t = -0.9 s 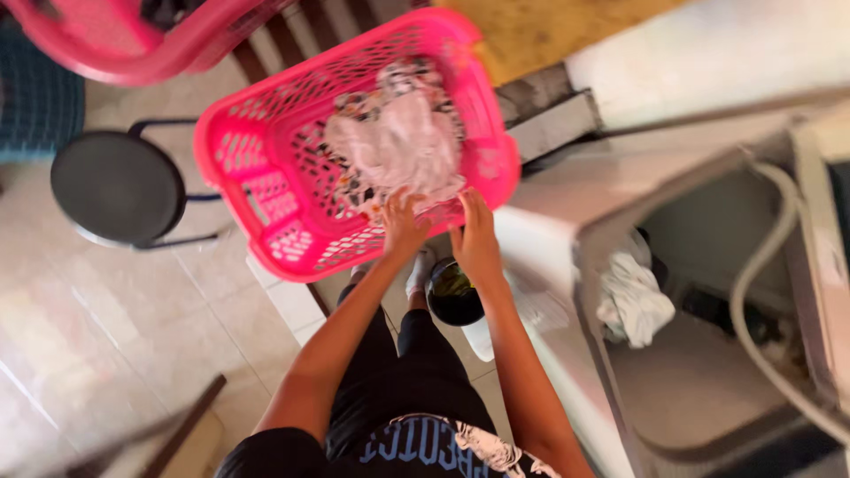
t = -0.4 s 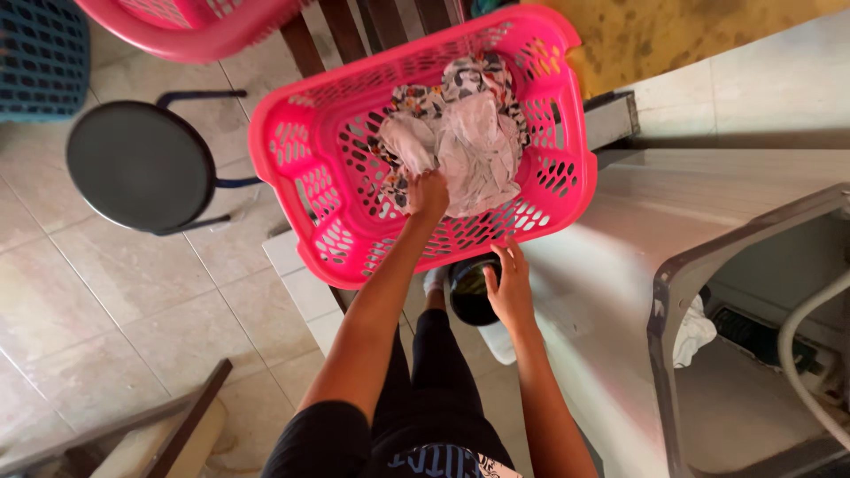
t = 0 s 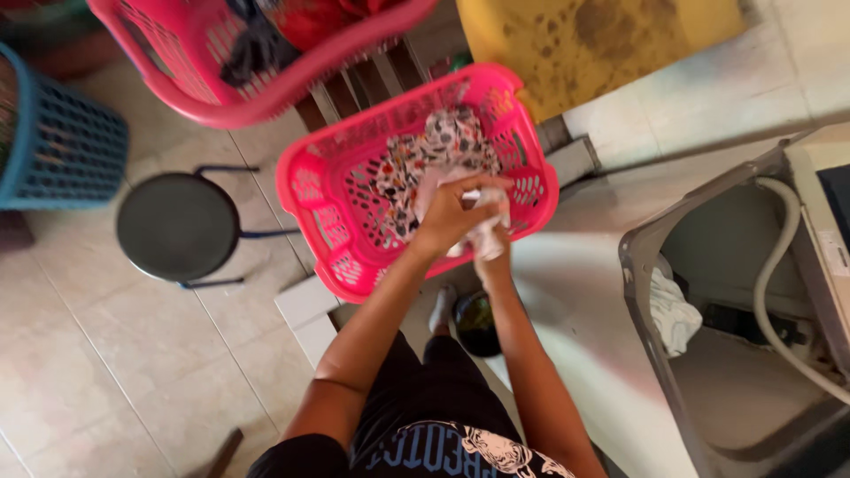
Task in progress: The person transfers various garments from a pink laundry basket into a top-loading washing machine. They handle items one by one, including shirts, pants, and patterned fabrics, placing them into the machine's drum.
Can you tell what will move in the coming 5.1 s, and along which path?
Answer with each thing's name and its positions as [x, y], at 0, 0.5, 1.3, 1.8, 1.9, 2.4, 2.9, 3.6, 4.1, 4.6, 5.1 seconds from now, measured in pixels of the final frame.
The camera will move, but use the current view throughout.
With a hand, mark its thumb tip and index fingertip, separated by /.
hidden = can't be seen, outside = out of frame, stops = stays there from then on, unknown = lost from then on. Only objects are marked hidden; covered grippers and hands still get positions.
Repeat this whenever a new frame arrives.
pale pink printed garment: [465, 210] [537, 292] [617, 282] [595, 251] [620, 247] outside [722, 331] [711, 298] stops
floral patterned garment: [428, 153] [428, 153] [428, 153] [428, 153] [428, 153] [428, 153] [428, 153] [428, 153] [428, 153] [447, 198] [499, 245]
left hand: [499, 208]/[499, 181] [554, 221]/[586, 195] [582, 222]/[594, 198] [578, 165]/[607, 144] [635, 218]/[686, 186] [816, 402]/outside [720, 357]/[770, 315] [626, 316]/[640, 262] [468, 277]/[451, 240] [435, 270]/[412, 240] [506, 258]/[522, 232]
right hand: [470, 228]/[479, 219] [573, 247]/[606, 224] [722, 233]/[718, 234] [681, 277]/[695, 253] [676, 285]/[706, 253] outside [756, 348]/[779, 340] [687, 291]/[698, 276] [495, 242]/[498, 224] [477, 207]/[483, 212] [548, 294]/[572, 255]

